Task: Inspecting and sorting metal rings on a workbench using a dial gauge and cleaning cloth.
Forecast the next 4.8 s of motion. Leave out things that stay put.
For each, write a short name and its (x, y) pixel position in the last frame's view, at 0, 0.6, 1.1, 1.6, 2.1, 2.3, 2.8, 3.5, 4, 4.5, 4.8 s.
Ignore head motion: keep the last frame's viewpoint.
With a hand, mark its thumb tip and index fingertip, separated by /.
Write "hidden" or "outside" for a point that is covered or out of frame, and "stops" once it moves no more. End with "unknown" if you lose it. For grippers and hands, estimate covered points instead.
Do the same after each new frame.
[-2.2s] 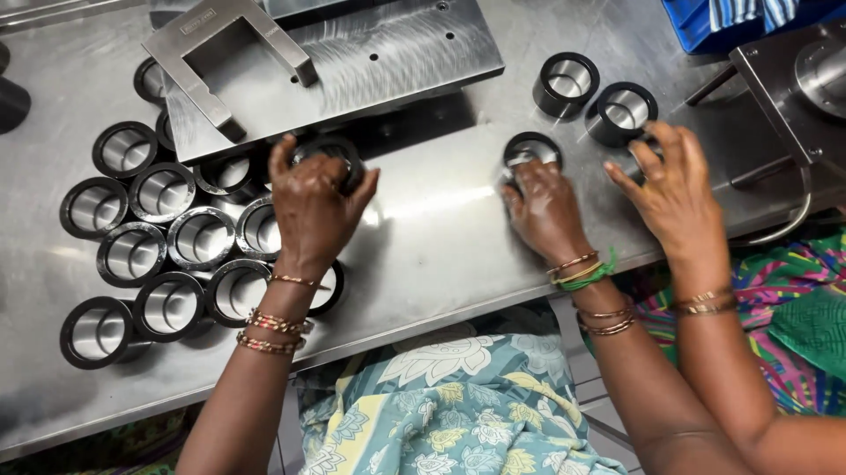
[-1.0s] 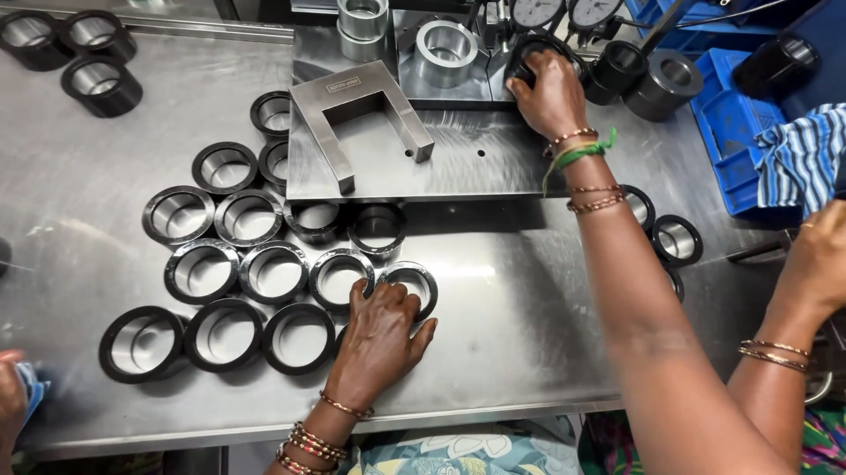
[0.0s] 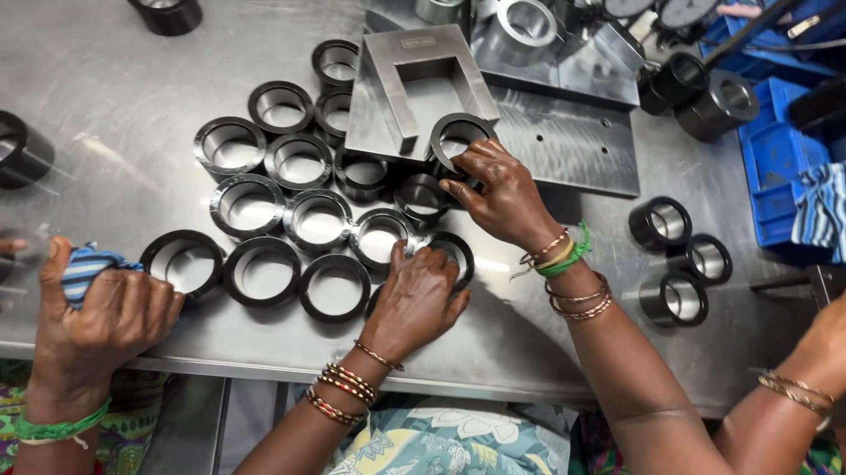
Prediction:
black metal ring: (463, 142) (454, 138) (504, 212) (469, 213) (456, 210) (437, 207) (380, 212) (299, 221) stops
black metal ring: (422, 198) (422, 198) (422, 198) (422, 198) (396, 212) (374, 209) hidden hidden hidden hidden hidden
black metal ring: (446, 260) (444, 260) (438, 264) (431, 272) (402, 263) (385, 262) hidden hidden hidden hidden hidden
black metal ring: hidden hidden hidden (406, 327) (371, 315) (356, 316) (315, 295) (264, 269) (229, 283) stops
black metal ring: (383, 240) (383, 240) (383, 240) (383, 240) (348, 248) (328, 251) (246, 229) hidden hidden hidden hidden
black metal ring: (334, 288) (334, 288) (334, 288) (334, 288) (290, 297) (270, 303) (191, 297) hidden hidden hidden hidden
black metal ring: (675, 300) (675, 300) (675, 300) (675, 300) (675, 300) (675, 300) (675, 300) (675, 300) (607, 295) (591, 271) (650, 112)
left hand: (466, 293)/(447, 279) (464, 297)/(447, 284) (459, 320)/(443, 287) (436, 327)/(425, 276) (404, 322)/(392, 277) (361, 327)/(349, 290) (312, 281)/(281, 255) (300, 268)/(272, 250) (544, 312)/(530, 283) (525, 254)/(516, 251) (542, 267)/(532, 267)
right hand: (443, 187)/(456, 164) (440, 185)/(451, 157) (483, 228)/(503, 216) (407, 241)/(430, 218) (381, 237)/(410, 229) (361, 236)/(390, 230) (287, 197)/(311, 183) (604, 286)/(628, 275) (578, 312)/(593, 296) (582, 292)/(585, 272) (616, 143)/(643, 124)

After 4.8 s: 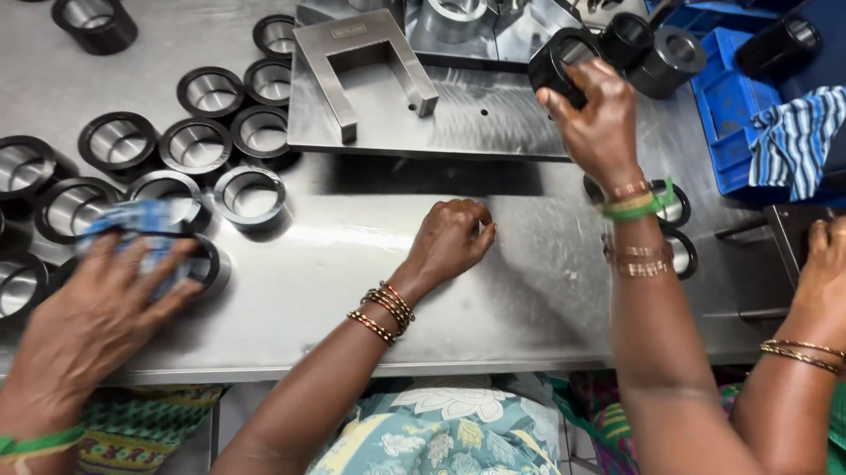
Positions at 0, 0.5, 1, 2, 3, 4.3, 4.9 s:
black metal ring: (566, 63) (528, 40) (522, 24) (390, 111) (464, 123) (326, 232) (287, 218)
left hand: (492, 227)/(484, 229) (490, 222)/(484, 224) (491, 226)/(484, 229) (512, 253)/(503, 260) (469, 165)/(459, 151) (360, 262)/(347, 259) (326, 248)/(298, 217)
right hand: (538, 96)/(561, 75) (502, 60)/(521, 39) (500, 41)/(514, 23) (379, 169)/(386, 141) (472, 215)/(472, 166) (512, 185)/(510, 167) (494, 172)/(491, 165)

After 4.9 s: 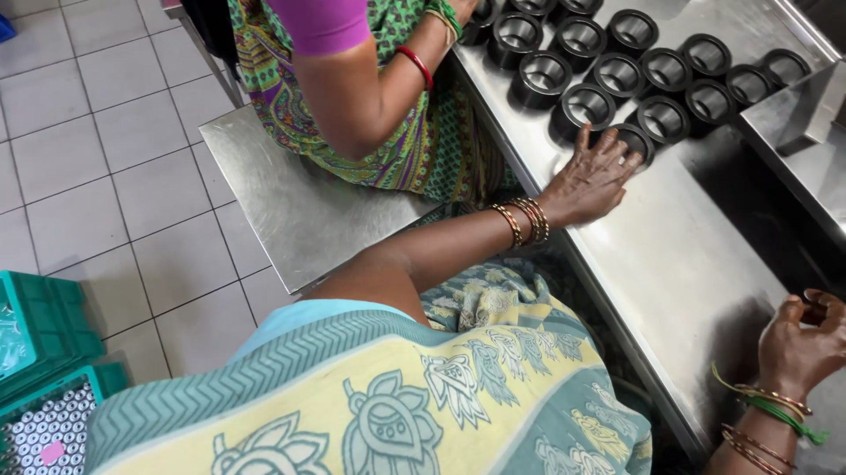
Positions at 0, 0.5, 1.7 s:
black metal ring: (628, 146) (624, 142) (613, 134)
left hand: (621, 191)/(636, 154) (614, 182)/(626, 147) (622, 167)/(617, 152)
right hand: (795, 316)/(802, 309) (811, 302)/(813, 295) (781, 295)/(782, 294)

